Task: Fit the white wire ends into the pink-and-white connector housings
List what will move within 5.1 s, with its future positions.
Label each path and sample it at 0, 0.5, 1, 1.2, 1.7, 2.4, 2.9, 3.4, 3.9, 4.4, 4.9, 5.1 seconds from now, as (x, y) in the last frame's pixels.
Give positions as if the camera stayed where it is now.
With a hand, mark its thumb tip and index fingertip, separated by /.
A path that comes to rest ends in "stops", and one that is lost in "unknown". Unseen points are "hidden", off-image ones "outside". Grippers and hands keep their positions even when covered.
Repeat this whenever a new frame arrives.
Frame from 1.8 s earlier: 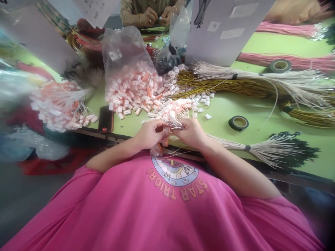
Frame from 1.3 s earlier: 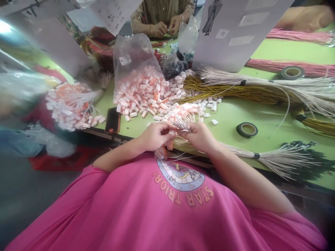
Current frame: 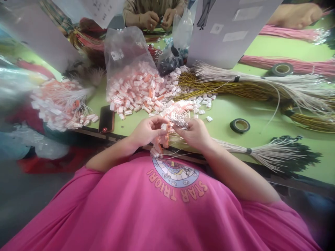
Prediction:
pink-and-white connector housing: hidden hidden hidden hidden (138, 107) (166, 124) (168, 123) (169, 122) (170, 125) hidden hidden hidden
left hand: (168, 132)/(167, 124) (168, 131)/(168, 125) (170, 131)/(171, 127) (171, 131)/(172, 128) (143, 112)/(143, 109) (168, 131)/(167, 121) (171, 128)/(170, 120) (172, 126)/(174, 120) (173, 128)/(175, 125) (128, 93)/(123, 87) (141, 105)/(142, 99) (144, 106)/(144, 102)
right hand: (174, 128)/(181, 133) (175, 128)/(178, 132) (174, 129)/(177, 132) (174, 129)/(177, 132) (174, 126)/(177, 128) (177, 126)/(180, 129) (180, 125)/(184, 130) (177, 123)/(179, 127) (176, 126)/(174, 127) (178, 122)/(177, 121) (179, 124)/(179, 127) (179, 124)/(180, 126)

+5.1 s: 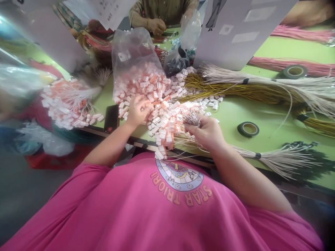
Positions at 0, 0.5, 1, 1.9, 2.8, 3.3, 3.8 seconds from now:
pink-and-white connector housing: (147, 107) (167, 126) (173, 126) (175, 129) hidden hidden hidden
left hand: (150, 106)/(149, 103) (173, 129)/(169, 123) (176, 129)/(176, 124) (174, 132)/(175, 128) (168, 125)/(172, 119) (174, 129)/(176, 123) (174, 130)/(178, 124)

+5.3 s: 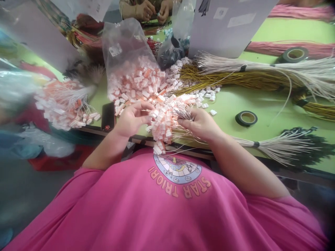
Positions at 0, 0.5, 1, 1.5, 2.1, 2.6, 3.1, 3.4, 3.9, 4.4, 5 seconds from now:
pink-and-white connector housing: (152, 114) (169, 121) (171, 120) (171, 120) (170, 125) hidden hidden hidden hidden hidden hidden
pink-and-white connector housing: hidden hidden hidden hidden hidden (144, 102) (164, 117) (167, 118) (172, 121) hidden hidden
pink-and-white connector housing: hidden hidden hidden hidden hidden hidden hidden hidden hidden (142, 101) (160, 113)
left hand: (153, 118)/(151, 111) (172, 127)/(172, 118) (174, 124)/(174, 119) (174, 124)/(175, 120) (171, 128)/(173, 126) (142, 105)/(145, 103) (166, 120)/(167, 113) (168, 122)/(170, 115) (173, 125)/(176, 122) (143, 103)/(141, 97) (161, 113)/(159, 115)

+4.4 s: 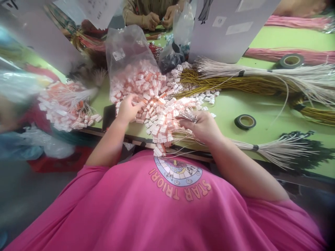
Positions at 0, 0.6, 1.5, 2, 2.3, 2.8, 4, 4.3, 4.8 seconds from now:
pink-and-white connector housing: (143, 102) (161, 115) (170, 123) (172, 123) (171, 126) hidden hidden hidden hidden
pink-and-white connector housing: hidden hidden hidden hidden hidden (141, 108) (167, 123) stops
left hand: (144, 105)/(142, 99) (162, 115)/(160, 117) (173, 125)/(174, 119) (175, 126)/(178, 124) (175, 127)/(178, 126) (140, 111)/(143, 105) (172, 128)/(172, 120) (169, 127)/(169, 120) (170, 126)/(170, 120)
right hand: (179, 120)/(180, 122) (181, 122)/(182, 126) (183, 124)/(184, 127) (180, 125)/(183, 129) (178, 126)/(180, 129) (180, 120)/(183, 124) (181, 125)/(184, 130) stops

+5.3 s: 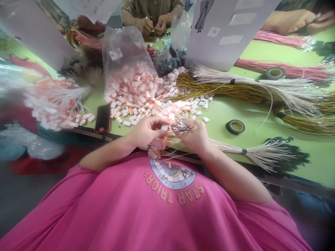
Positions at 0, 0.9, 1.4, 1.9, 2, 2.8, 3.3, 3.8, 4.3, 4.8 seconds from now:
pink-and-white connector housing: hidden hidden (137, 107) (170, 119) (165, 123) (165, 125) (170, 126) (171, 126) hidden hidden
left hand: (168, 131)/(169, 125) (132, 113)/(132, 109) (138, 111)/(138, 107) (168, 125)/(169, 116) (168, 126)/(169, 119) (170, 128)/(170, 121) (170, 127)/(171, 122) (173, 128)/(175, 124) (142, 110)/(144, 107) (139, 107)/(139, 102)
right hand: (174, 129)/(179, 134) (176, 123)/(177, 128) (176, 126)/(178, 127) (176, 123)/(182, 129) (177, 123)/(182, 129) (178, 125)/(183, 129) (176, 124)/(180, 130) (175, 124)/(174, 127) (175, 124)/(175, 124) (175, 126)/(178, 129)

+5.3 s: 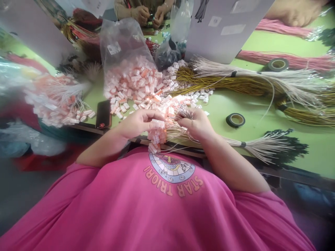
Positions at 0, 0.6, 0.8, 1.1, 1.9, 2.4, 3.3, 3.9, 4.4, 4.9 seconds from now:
pink-and-white connector housing: (160, 124) (164, 119) (165, 119) (164, 119) (163, 121) (168, 123) hidden hidden hidden hidden
pink-and-white connector housing: hidden hidden hidden hidden hidden hidden (143, 103) (164, 121) (163, 119) (168, 123)
left hand: (163, 126)/(164, 120) (167, 121)/(167, 117) (167, 121)/(168, 116) (166, 121)/(167, 116) (166, 123)/(167, 119) (170, 125)/(171, 124) (144, 107)/(145, 104) (168, 125)/(167, 116) (166, 122)/(167, 116) (171, 125)/(171, 120)
right hand: (179, 122)/(180, 123) (174, 121)/(178, 124) (176, 121)/(181, 125) (175, 121)/(179, 125) (173, 122)/(177, 126) (171, 123)/(171, 125) (176, 120)/(178, 122) (175, 120)/(175, 122) (175, 120)/(176, 125) (172, 121)/(175, 126)

